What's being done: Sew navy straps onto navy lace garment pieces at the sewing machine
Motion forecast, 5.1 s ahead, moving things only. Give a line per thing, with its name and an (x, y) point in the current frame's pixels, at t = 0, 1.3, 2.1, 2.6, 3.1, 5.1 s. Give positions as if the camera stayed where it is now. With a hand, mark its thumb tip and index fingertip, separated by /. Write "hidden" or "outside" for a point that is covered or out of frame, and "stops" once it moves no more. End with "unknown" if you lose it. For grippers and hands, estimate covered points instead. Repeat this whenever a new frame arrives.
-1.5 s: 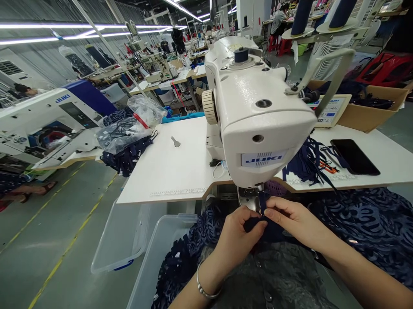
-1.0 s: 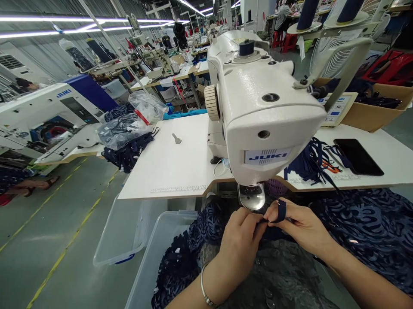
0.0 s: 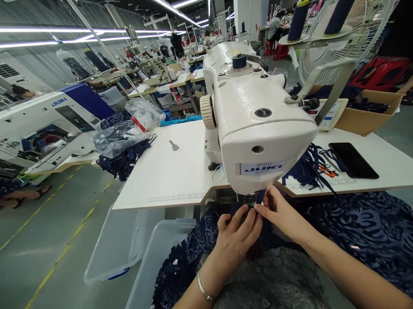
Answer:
navy lace garment piece: (216, 227) (216, 228) (217, 228) (215, 229) (216, 227) (261, 237)
left hand: (252, 226)/(261, 218) (251, 222)/(262, 213) (249, 221)/(262, 214) (261, 218)/(257, 203) (262, 214)/(256, 199) (224, 229)/(231, 227)
right hand: (256, 203)/(256, 197) (258, 196)/(265, 200) (260, 190)/(267, 198) (254, 182)/(250, 182) (253, 180)/(246, 174) (284, 219)/(279, 227)

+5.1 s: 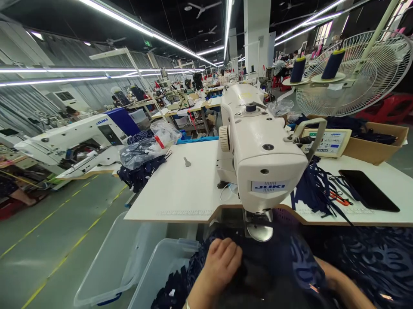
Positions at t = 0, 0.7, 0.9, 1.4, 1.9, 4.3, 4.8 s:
navy lace garment piece: (271, 262) (265, 274) (270, 264) (268, 259) (265, 247) (202, 264) outside
left hand: (233, 248)/(239, 248) (279, 277)/(271, 275) (284, 281)/(275, 272) (290, 289)/(273, 252) (259, 235)/(263, 224) (187, 273)/(184, 264) outside

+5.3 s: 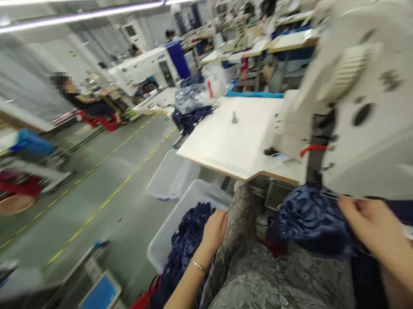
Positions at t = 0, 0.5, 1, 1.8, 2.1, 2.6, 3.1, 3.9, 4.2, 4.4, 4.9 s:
navy lace garment piece: hidden (335, 221) (334, 218) (334, 219) (335, 218) (327, 216) (346, 223) (338, 238) (348, 241) (350, 245) (327, 231)
navy strap: hidden hidden hidden hidden hidden hidden hidden (388, 185) (398, 186) outside (395, 202)
left hand: (229, 222)/(228, 216) (316, 220)/(339, 207) (322, 215)/(331, 200) (319, 213)/(330, 200) (320, 212)/(327, 199) (313, 211)/(324, 199) (345, 260)/(332, 207) (335, 205)/(332, 198) (354, 225)/(337, 205) (343, 219)/(341, 208) (321, 215)/(343, 216)

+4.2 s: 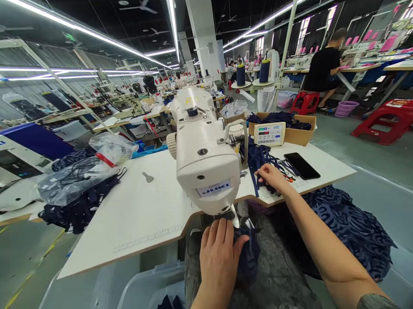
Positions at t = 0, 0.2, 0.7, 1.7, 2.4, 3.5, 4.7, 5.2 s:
navy lace garment piece: (245, 249) (248, 251) (233, 253) (231, 254) (232, 250) (241, 250) (240, 247) (242, 251)
navy strap: (257, 180) (270, 183) (248, 200) (249, 198) (243, 200) hidden hidden hidden
left hand: (241, 233)/(232, 222) (237, 232)/(235, 223) (227, 241)/(235, 230) (225, 238)/(233, 231) (225, 238)/(235, 229) (229, 235)/(234, 221) (231, 231)/(231, 218) (238, 235)/(230, 219)
right hand: (257, 169)/(259, 172) (269, 177)/(272, 185) (241, 205)/(241, 214) (239, 209)/(245, 211) (233, 215)/(238, 216) (227, 200)/(222, 201) (227, 200)/(221, 196) (225, 200)/(219, 196)

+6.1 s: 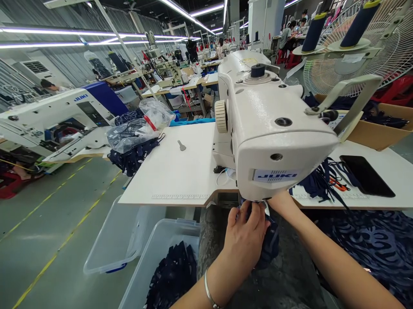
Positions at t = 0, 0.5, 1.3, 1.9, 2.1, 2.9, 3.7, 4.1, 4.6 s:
navy lace garment piece: (268, 236) (266, 238) (271, 246) (250, 239) (230, 232) (261, 234) (266, 222) stops
left hand: (266, 219)/(263, 205) (263, 220)/(260, 205) (263, 226)/(265, 207) (245, 249)/(243, 251) (235, 247)/(234, 253) (249, 223)/(257, 211) (259, 220)/(262, 206) (259, 220)/(263, 206) (255, 218)/(259, 206)
right hand: (258, 186)/(252, 185) (261, 185)/(255, 187) (269, 224)/(269, 232) (251, 224)/(251, 231) (236, 227)/(240, 241) (258, 205)/(265, 207) (266, 197)/(268, 198) stops

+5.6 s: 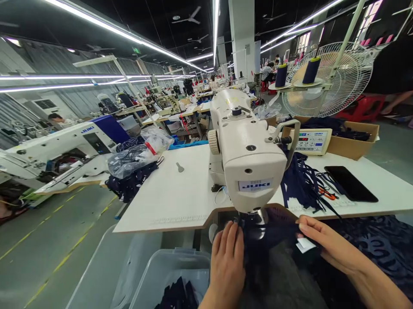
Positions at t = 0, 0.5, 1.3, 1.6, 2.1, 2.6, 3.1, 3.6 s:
navy lace garment piece: (265, 236) (240, 227) (236, 227) (234, 227) (231, 230) (230, 232) (229, 232) (226, 233)
left hand: (229, 250)/(241, 228) (214, 235)/(222, 212) (246, 242)/(257, 227) (243, 244)/(257, 226) (246, 244)/(256, 224) (248, 243)/(255, 223) (246, 245)/(255, 223) (244, 245)/(252, 224)
right hand: (296, 223)/(304, 233) (265, 225)/(258, 217) (263, 217)/(260, 211) (264, 216)/(256, 209) (259, 211)/(258, 221) (260, 211)/(261, 222) (259, 212)/(264, 224) (259, 211)/(265, 225)

